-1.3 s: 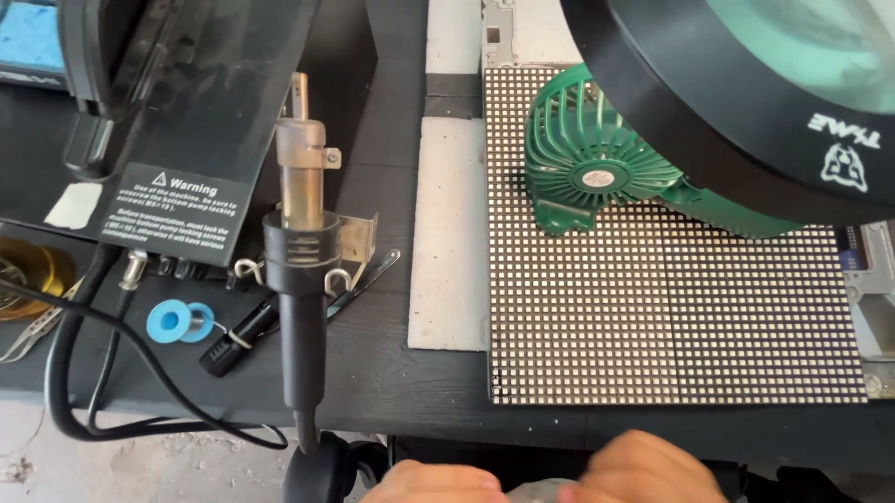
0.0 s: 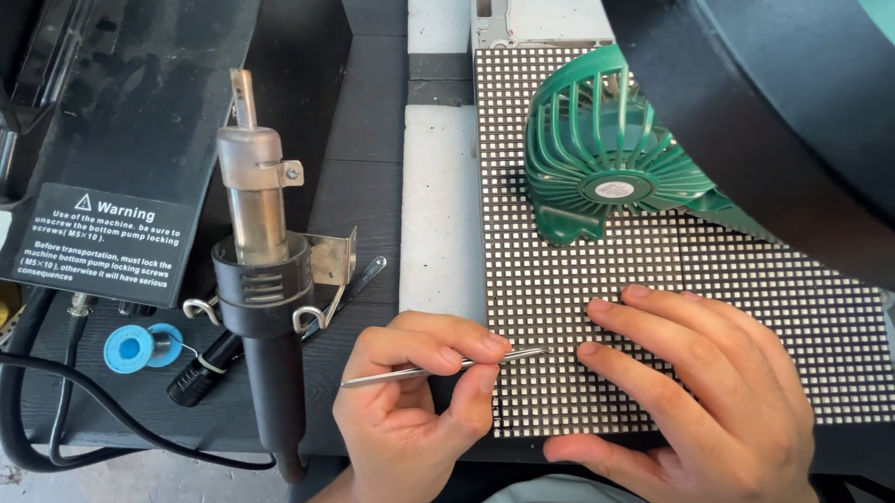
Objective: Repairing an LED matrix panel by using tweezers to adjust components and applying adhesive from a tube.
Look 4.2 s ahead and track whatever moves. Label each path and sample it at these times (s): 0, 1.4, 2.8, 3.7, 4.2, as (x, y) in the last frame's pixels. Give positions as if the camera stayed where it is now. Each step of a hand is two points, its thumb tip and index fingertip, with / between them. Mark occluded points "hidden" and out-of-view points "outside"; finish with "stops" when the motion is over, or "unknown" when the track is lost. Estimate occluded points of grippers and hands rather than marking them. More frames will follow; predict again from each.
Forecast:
curved metal tweezers with holes: (441, 367) (441, 367) (438, 368) (441, 369) (391, 383)
left hand: (488, 367)/(447, 367) (488, 367)/(450, 366) (486, 368)/(448, 367) (488, 368)/(449, 369) (429, 376)/(387, 379)
right hand: (540, 450)/(587, 349) (540, 450)/(586, 349) (538, 451)/(584, 349) (538, 450)/(584, 348) (535, 454)/(550, 351)

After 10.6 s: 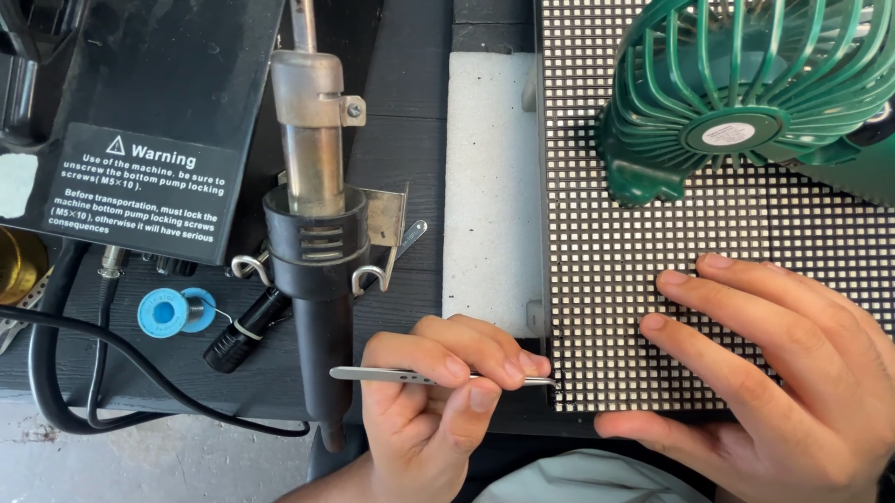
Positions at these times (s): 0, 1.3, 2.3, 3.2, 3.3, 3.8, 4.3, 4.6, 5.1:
curved metal tweezers with holes: (439, 379) (418, 401) (391, 447) (416, 417) (420, 413) (429, 404) (417, 415) stops
left hand: (480, 382)/(455, 373) (446, 406)/(425, 392) (430, 440)/(403, 434) (444, 417)/(429, 405) (447, 413)/(432, 399) (457, 405)/(441, 390) (448, 409)/(428, 403) (448, 409)/(428, 401) (453, 407)/(433, 398)
right hand: (589, 427)/(655, 319) outside outside outside outside outside outside/(641, 490) outside outside

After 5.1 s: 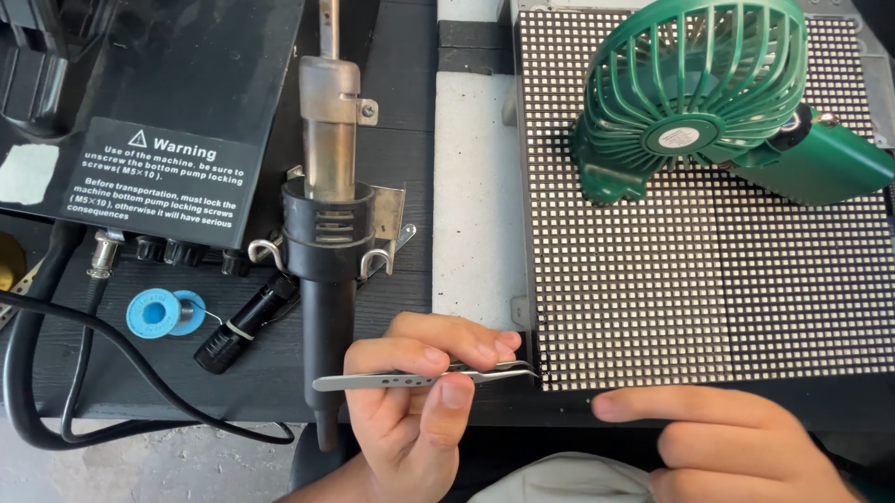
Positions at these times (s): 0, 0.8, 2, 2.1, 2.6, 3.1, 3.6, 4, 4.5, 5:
curved metal tweezers with holes: (425, 379) (440, 369) (440, 426) (450, 451) (531, 463) (461, 392) (464, 358) (469, 365) (467, 425) (542, 453)
left hand: (452, 374)/(434, 365) (472, 366)/(451, 360) (478, 426)/(458, 420) (492, 446)/(471, 436) (535, 470)/(513, 466) (472, 404)/(459, 378) (492, 363)/(453, 346) (497, 369)/(471, 353) (500, 410)/(430, 353) (538, 464)/(519, 422)
right hand: (649, 479)/(676, 496) (638, 443)/(679, 462) (640, 495)/(667, 493) (607, 488)/(612, 466) (558, 459)/(559, 442) (604, 472)/(602, 468) (596, 440)/(581, 445) (614, 459)/(581, 442) outside/(636, 499) outside

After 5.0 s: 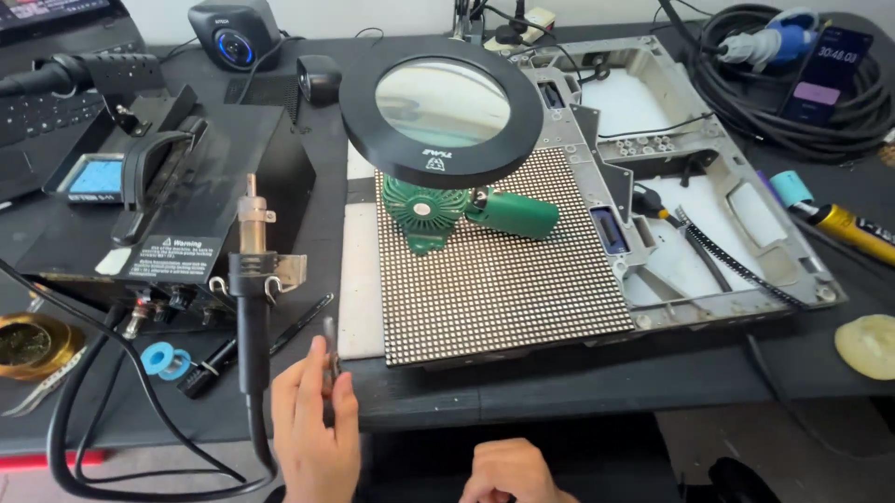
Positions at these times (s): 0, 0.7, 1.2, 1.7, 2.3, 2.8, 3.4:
curved metal tweezers with holes: (330, 361) (324, 380) stops
green handheld fan: (466, 207) (466, 207) (466, 207) (466, 207) (466, 207) (479, 201) (857, 256)
small green fan stand: (425, 243) (425, 243) (425, 243) (425, 243) (425, 243) (424, 236) (551, 335)
left hand: (341, 380)/(317, 344) outside/(413, 475) outside (439, 456)/(431, 457) (428, 388)/(381, 334) (445, 274)/(376, 178) (576, 401)/(567, 321)
right hand: outside outside outside outside (562, 331)/(566, 264) (503, 247)/(486, 216) (819, 360)/(789, 304)

